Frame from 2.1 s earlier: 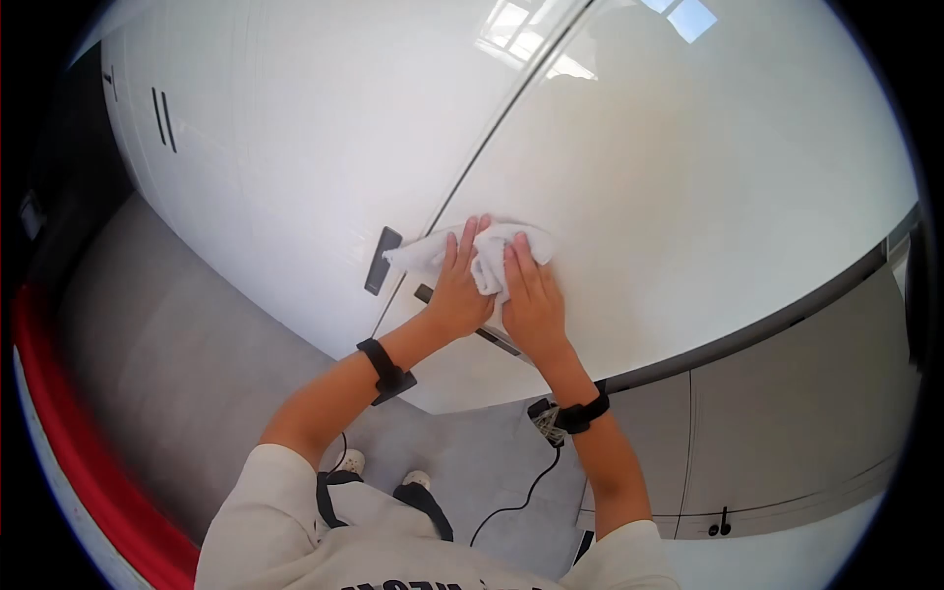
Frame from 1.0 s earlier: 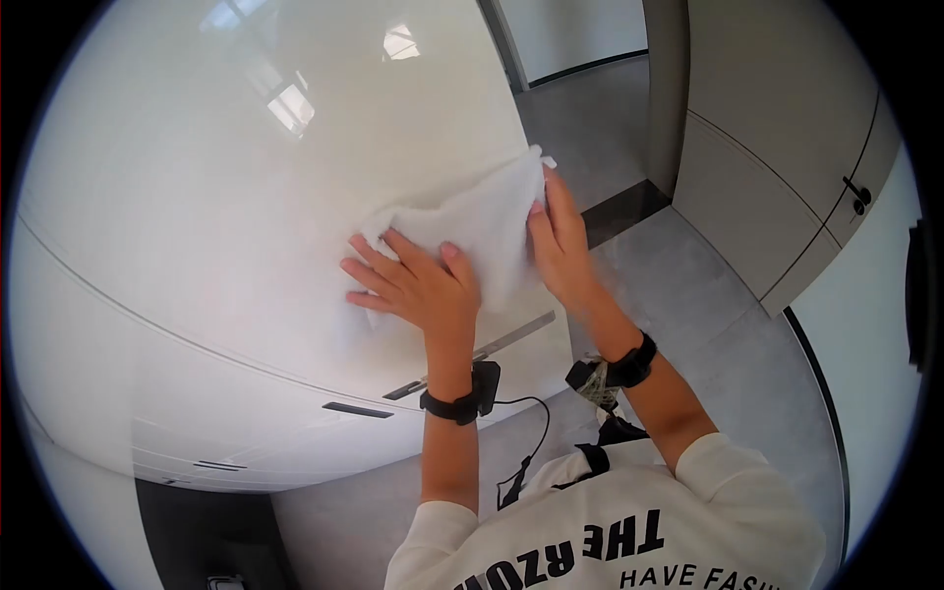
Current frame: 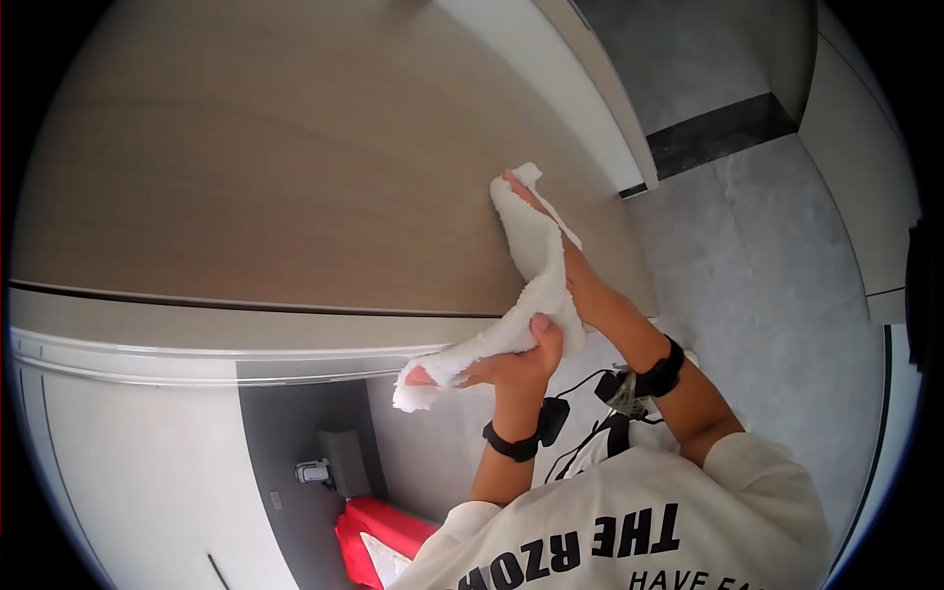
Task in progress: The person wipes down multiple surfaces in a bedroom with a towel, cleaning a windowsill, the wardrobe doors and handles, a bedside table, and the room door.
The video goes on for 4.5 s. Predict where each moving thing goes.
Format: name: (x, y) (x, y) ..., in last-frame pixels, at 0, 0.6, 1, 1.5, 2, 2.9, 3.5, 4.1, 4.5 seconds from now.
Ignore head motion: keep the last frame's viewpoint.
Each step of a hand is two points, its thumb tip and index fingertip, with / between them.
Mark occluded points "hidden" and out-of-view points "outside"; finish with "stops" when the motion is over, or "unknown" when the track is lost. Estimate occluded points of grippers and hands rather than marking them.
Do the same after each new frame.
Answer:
white towel: (537, 301) (428, 266) (500, 321) (397, 345) (395, 350) (420, 354) (435, 353) (428, 352) (391, 364)
left hand: (543, 317)/(432, 342) (390, 251)/(300, 282) (484, 293)/(447, 301) (371, 338)/(338, 338) (398, 353)/(381, 348) (437, 364)/(410, 362) (455, 367)/(432, 358) (446, 360)/(435, 351) (402, 370)/(391, 360)
right hand: (517, 252)/(508, 183) (480, 261)/(458, 194) (513, 308)/(517, 260) (442, 338)/(418, 320) (398, 354)/(370, 343) (435, 373)/(420, 364) (450, 375)/(434, 363) (436, 374)/(424, 367) (410, 379)/(392, 373)

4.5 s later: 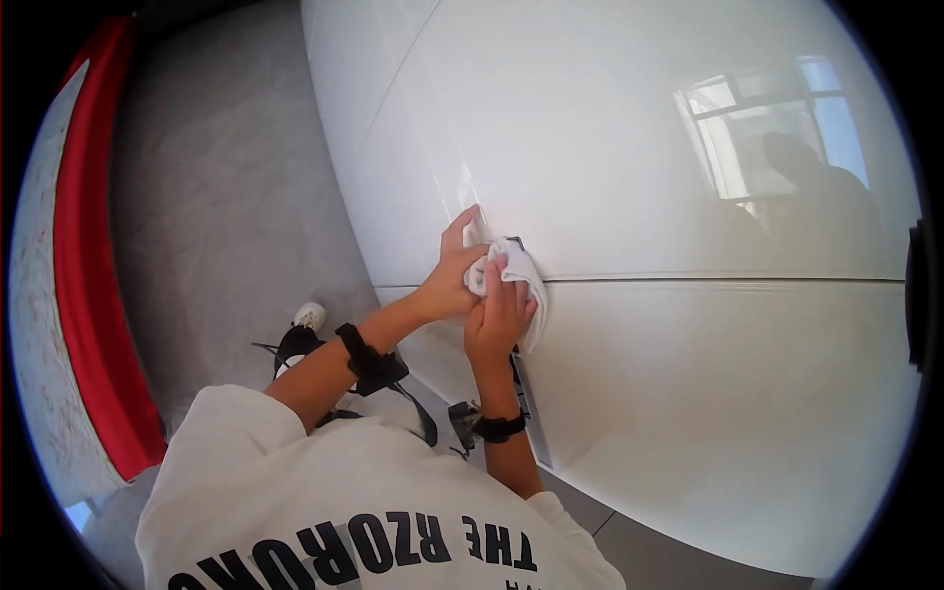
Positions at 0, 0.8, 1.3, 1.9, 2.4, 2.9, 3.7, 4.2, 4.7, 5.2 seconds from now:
white towel: (503, 260) (489, 271) (491, 283) (504, 290) (494, 298) (492, 321) (481, 323) (498, 345) (503, 333) (499, 334)
left hand: (498, 284)/(503, 253) (457, 294)/(479, 266) (482, 325)/(508, 300) (485, 312)/(503, 298) (474, 310)/(488, 291) (486, 308)/(510, 297) (468, 312)/(492, 318) (482, 334)/(495, 328) (485, 304)/(503, 282) (479, 320)/(501, 293)
right hand: (485, 299)/(490, 265) (468, 306)/(480, 275) (483, 333)/(501, 310) (484, 318)/(507, 300) (470, 308)/(508, 301) (486, 363)/(496, 350) (487, 333)/(500, 312) (532, 365)/(530, 356) (527, 376)/(527, 365) (514, 382)/(513, 374)

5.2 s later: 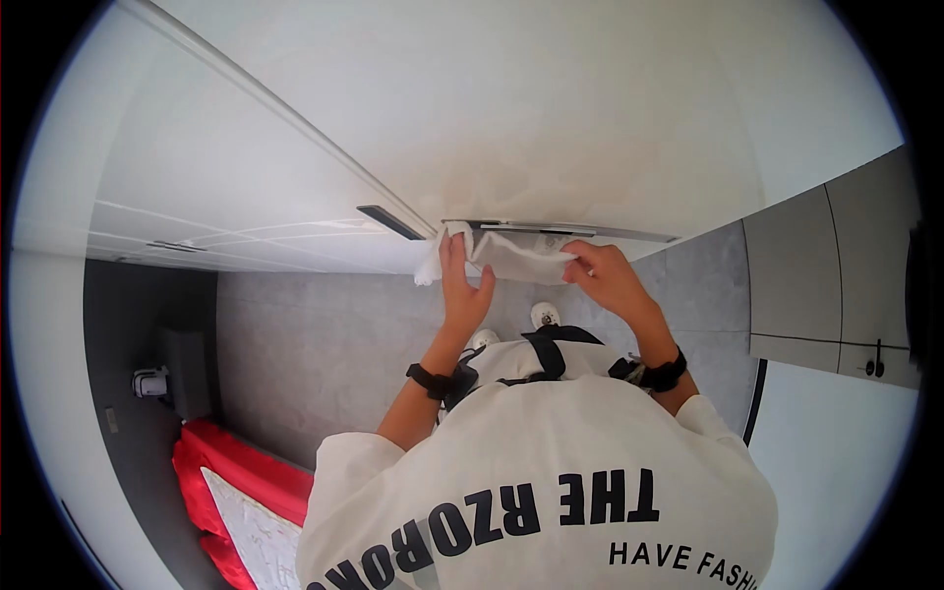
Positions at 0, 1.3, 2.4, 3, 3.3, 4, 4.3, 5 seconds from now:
white towel: (506, 257) (509, 261) (572, 165) (408, 114) (317, 153) (335, 127) (296, 39) (345, 128)
left hand: (485, 270)/(459, 235) (484, 253)/(475, 229) (510, 152)/(481, 114) (341, 163)/(296, 152) (364, 185)/(297, 167) (411, 157)/(358, 130) (394, 121)/(346, 97) (434, 182)/(387, 138)
right hand: (575, 265)/(566, 259) (553, 265)/(548, 255) (767, 250)/(780, 228) (494, 75)/outside (326, 197)/(273, 168) (305, 208)/(247, 149) (203, 163)/(123, 76) (308, 229)/(267, 153)

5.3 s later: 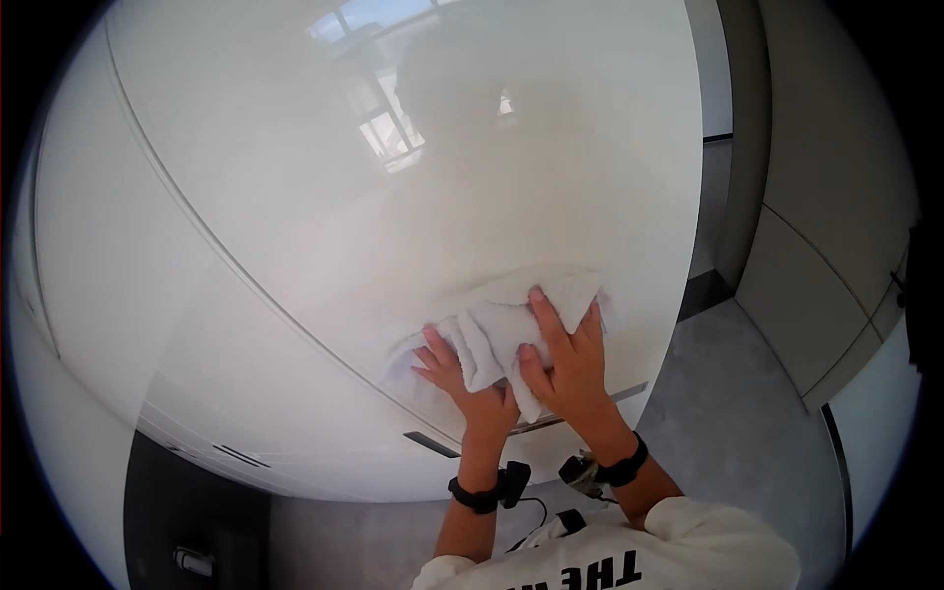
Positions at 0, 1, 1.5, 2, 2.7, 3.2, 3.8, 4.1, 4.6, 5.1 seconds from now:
white towel: (499, 333) (636, 337) (606, 368) (532, 376) (516, 368) (342, 390) (254, 424) (257, 432) (269, 430) (226, 399)
left hand: (500, 357)/(443, 326) (582, 307)/(533, 289) (571, 370)/(554, 354) (505, 376)/(479, 360) (469, 384)/(432, 354) (338, 399)/(300, 396) (285, 424)/(279, 416) (291, 435)/(281, 429) (293, 429)/(278, 423) (258, 395)/(235, 378)
right hand: (521, 349)/(536, 291) (664, 325)/(679, 268) (617, 353)/(655, 310) (548, 356)/(600, 309) (533, 361)/(569, 307) (348, 402)/(333, 366) (263, 444)/(251, 429) (265, 455)/(243, 435) (254, 450)/(237, 404) (226, 432)/(204, 403)

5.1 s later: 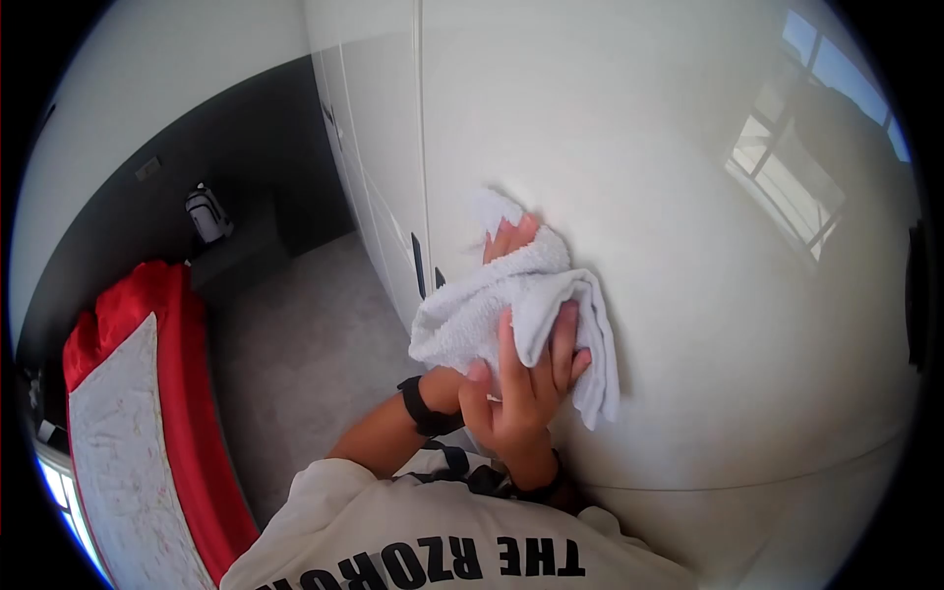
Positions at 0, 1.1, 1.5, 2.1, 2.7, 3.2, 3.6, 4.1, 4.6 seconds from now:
white towel: (516, 302) (367, 151) (347, 168) (274, 192) (248, 229) (252, 226) (258, 202) (267, 228) (268, 235)
left hand: (543, 324)/(544, 274) (373, 164)/(380, 137) (356, 180)/(364, 174) (270, 199)/(265, 197) (233, 246)/(232, 237) (256, 235)/(252, 229) (262, 209)/(258, 202) (279, 227)/(280, 216) (265, 246)/(267, 237)
right hand: (480, 369)/(508, 313) (359, 188)/(370, 162) (340, 173)/(346, 161) (283, 185)/(282, 184) (269, 216)/(271, 211) (260, 221)/(261, 208) (265, 199)/(268, 189) (280, 228)/(283, 233) (274, 237)/(278, 229)

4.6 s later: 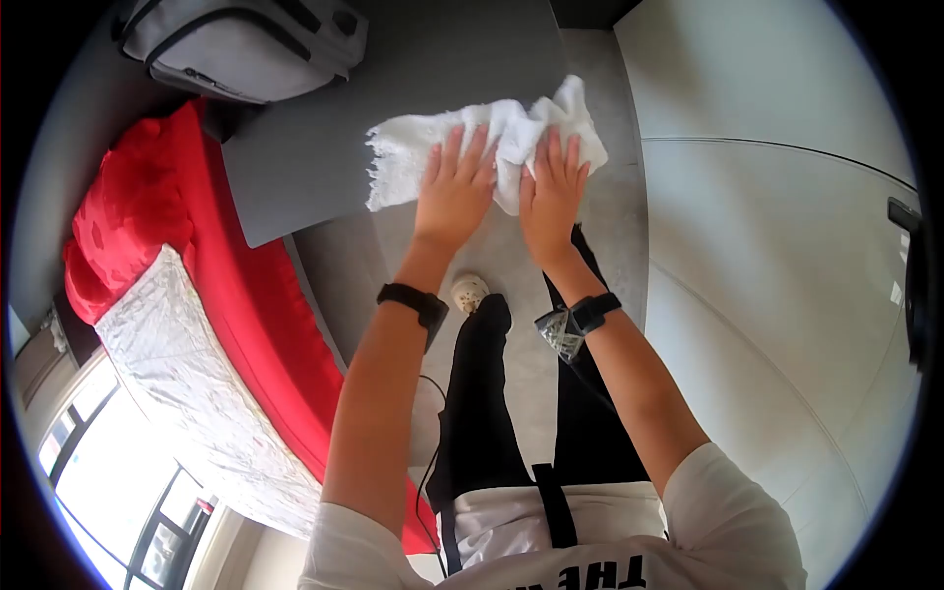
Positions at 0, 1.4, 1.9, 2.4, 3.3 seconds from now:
white towel: (494, 145) (505, 193) (346, 148) (408, 175) (405, 167)
left hand: (484, 181)/(490, 148) (484, 216)/(497, 218) (384, 152)/(427, 122) (306, 150)/(340, 129) (346, 158)/(365, 127)
right hand: (525, 169)/(538, 138) (497, 204)/(496, 193) (368, 225)/(315, 231) (444, 191)/(427, 180) (522, 127)/(480, 98)

